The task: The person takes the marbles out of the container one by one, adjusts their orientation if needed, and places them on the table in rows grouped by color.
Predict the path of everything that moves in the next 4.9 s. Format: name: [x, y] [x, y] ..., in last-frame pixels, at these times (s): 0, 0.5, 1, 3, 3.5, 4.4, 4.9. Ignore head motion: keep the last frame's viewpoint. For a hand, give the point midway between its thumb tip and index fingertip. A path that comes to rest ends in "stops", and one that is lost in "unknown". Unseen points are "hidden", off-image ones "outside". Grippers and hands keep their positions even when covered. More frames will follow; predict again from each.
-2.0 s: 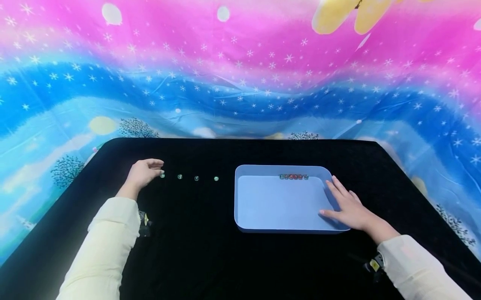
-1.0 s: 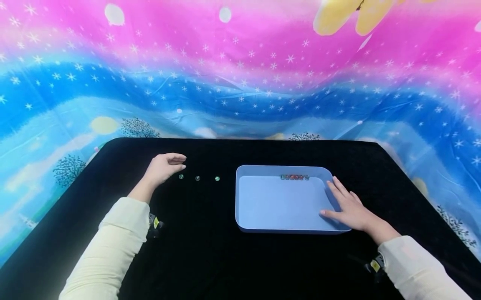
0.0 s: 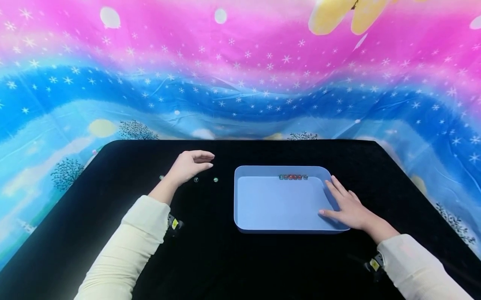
left hand: [215, 161] [227, 161] [239, 161] [272, 158] [279, 161] [288, 167] [288, 173]

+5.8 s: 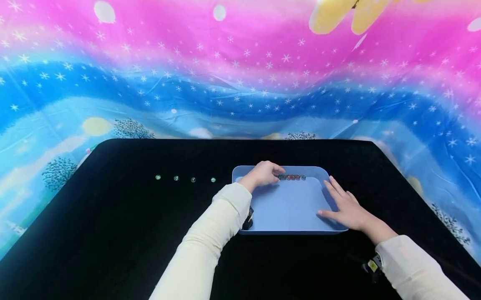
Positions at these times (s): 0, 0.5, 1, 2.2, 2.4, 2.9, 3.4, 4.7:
green glass marble: [280, 178] [280, 178] [281, 178] [279, 175] [280, 173] [279, 169] [283, 171] [248, 180]
left hand: [285, 177] [286, 177] [285, 178] [284, 176] [285, 173] [284, 169] [287, 172] [252, 181]

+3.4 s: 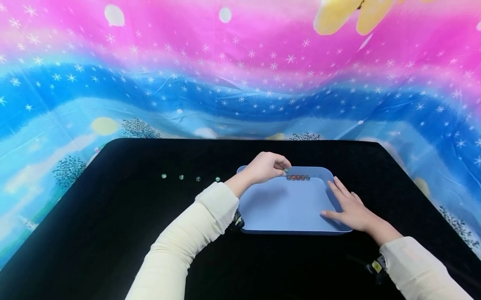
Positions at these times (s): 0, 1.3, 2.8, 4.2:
green glass marble: [286, 171] [252, 179] [201, 172] [160, 169]
left hand: [291, 172] [256, 181] [203, 172] [161, 169]

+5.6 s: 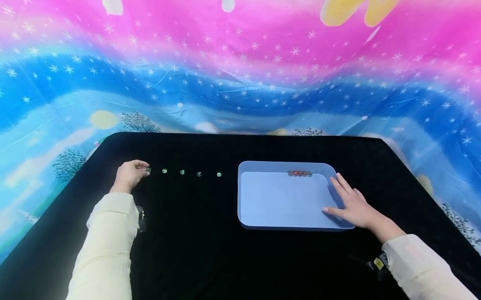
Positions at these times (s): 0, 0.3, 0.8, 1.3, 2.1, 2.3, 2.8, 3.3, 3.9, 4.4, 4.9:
left hand: [149, 170] [148, 170] [149, 166] [155, 161] [179, 155] [185, 153] [204, 153] [222, 157] [241, 158] [257, 157] [271, 156]

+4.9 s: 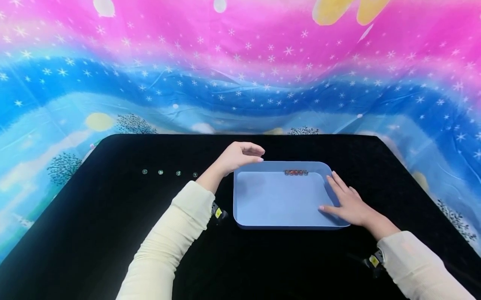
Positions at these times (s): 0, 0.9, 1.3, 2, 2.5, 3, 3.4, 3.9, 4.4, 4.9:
left hand: [265, 156] [282, 157] [287, 155] [293, 164] [294, 169] [295, 172] [295, 173] [295, 175] [292, 176] [289, 176]

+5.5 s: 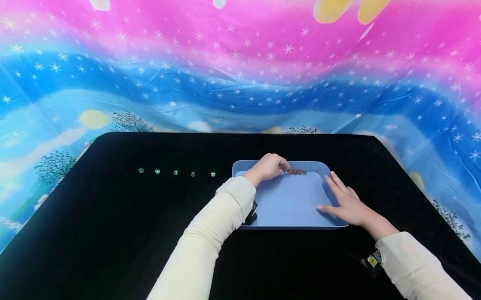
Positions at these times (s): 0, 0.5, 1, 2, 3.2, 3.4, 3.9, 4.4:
red glass marble: [285, 170] [283, 162] [277, 158] [266, 164] [234, 173] [229, 174] [220, 181] [213, 188]
left hand: [290, 171] [288, 163] [283, 160] [271, 166] [237, 175] [232, 175] [222, 182] [216, 189]

